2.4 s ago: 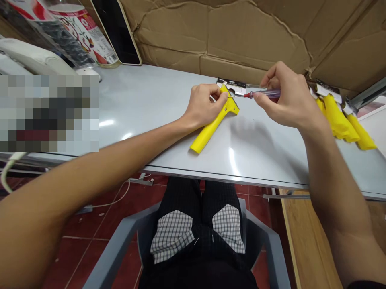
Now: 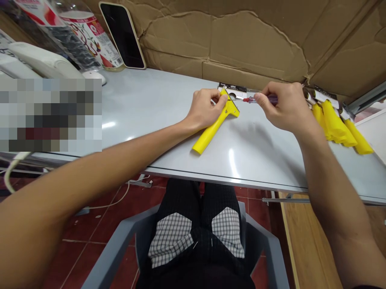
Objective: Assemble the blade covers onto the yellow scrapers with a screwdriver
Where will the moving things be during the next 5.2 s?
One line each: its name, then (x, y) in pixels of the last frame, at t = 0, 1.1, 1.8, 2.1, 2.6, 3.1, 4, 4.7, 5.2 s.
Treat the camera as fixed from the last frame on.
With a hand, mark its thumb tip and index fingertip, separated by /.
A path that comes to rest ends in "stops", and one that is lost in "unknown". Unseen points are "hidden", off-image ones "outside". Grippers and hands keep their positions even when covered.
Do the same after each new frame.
yellow scraper: (217, 124) (217, 123) (215, 121) (218, 120) (217, 122) (216, 124) (216, 123) (221, 118) (231, 117)
purple-handled screwdriver: hidden hidden hidden hidden hidden hidden hidden (265, 108) (260, 114)
left hand: (230, 95)/(223, 106) (228, 94)/(225, 104) (227, 90)/(220, 103) (227, 90)/(222, 104) (228, 93)/(224, 104) (227, 94)/(224, 105) (229, 95)/(224, 105) (225, 88)/(221, 94) (226, 96)/(218, 91)
right hand: (249, 94)/(259, 103) (249, 101)/(253, 101) (246, 101)/(249, 99) (250, 95)/(252, 102) (251, 97)/(252, 101) (246, 101)/(251, 102) (246, 100)/(251, 106) (260, 114)/(256, 110) (258, 103)/(258, 100)

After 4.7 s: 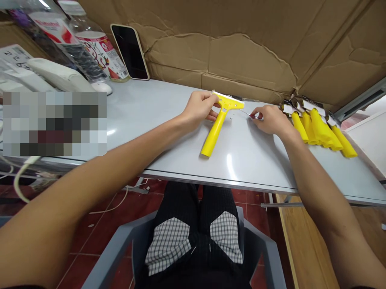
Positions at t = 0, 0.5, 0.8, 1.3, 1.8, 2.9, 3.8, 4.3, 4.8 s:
yellow scraper: (218, 124) (227, 124) (231, 127) (234, 130) (236, 125) (249, 116) (246, 119) (249, 115) (251, 110)
purple-handled screwdriver: (256, 117) (253, 129) stops
black and white card blade cover: (233, 97) (233, 97) (233, 97) (233, 97) (233, 97) (233, 97) (230, 97) (214, 86) (232, 95)
left hand: (222, 98)/(218, 103) (223, 105)/(216, 101) (224, 105)/(217, 101) (230, 103)/(222, 103) (218, 98)/(219, 94) (213, 107)/(213, 102) (224, 102)/(217, 90) (213, 77)/(204, 83) (222, 80)/(218, 86)
right hand: (254, 121)/(251, 117) (252, 111)/(252, 108) (228, 114)/(238, 121) (225, 123)/(231, 120) (232, 120)/(230, 115) (238, 104)/(249, 103) (236, 110)/(256, 107) (240, 103)/(259, 105) (248, 90)/(260, 103)

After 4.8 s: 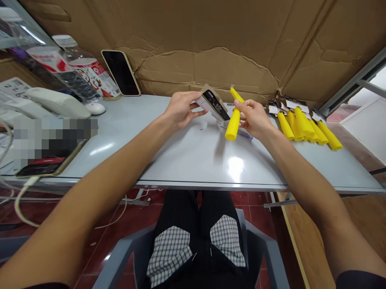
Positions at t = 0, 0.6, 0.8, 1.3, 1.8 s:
yellow scraper: (236, 115) (260, 93) (267, 89) (257, 94) (244, 102)
black and white card blade cover: (213, 104) (224, 111) (226, 113) (224, 109) (223, 115)
left hand: (205, 90)/(203, 96) (219, 106)/(216, 107) (221, 115)/(220, 110) stops
right hand: (230, 97)/(244, 107) (260, 82)/(269, 92) (264, 78)/(270, 89) (253, 86)/(262, 95) (241, 95)/(262, 82)

